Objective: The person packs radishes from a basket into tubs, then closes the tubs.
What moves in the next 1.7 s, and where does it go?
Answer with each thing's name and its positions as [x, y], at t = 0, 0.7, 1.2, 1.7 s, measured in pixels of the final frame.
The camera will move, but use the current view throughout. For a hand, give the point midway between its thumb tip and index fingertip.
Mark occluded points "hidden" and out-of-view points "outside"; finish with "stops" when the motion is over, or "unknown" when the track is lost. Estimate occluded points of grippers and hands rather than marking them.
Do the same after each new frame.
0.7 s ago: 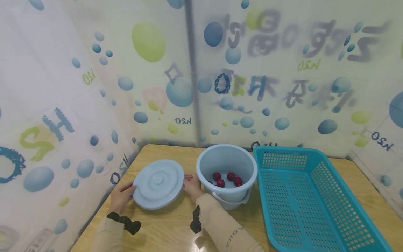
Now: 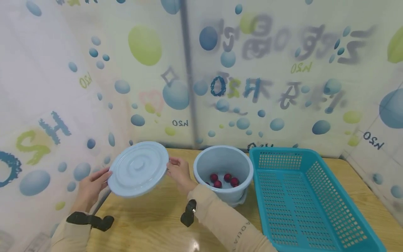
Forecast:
light blue round lid: [139, 169] [166, 143] [205, 151] hidden
left hand: [108, 170] [133, 145] [172, 153] unknown
right hand: [165, 161] [194, 135] [231, 141] unknown

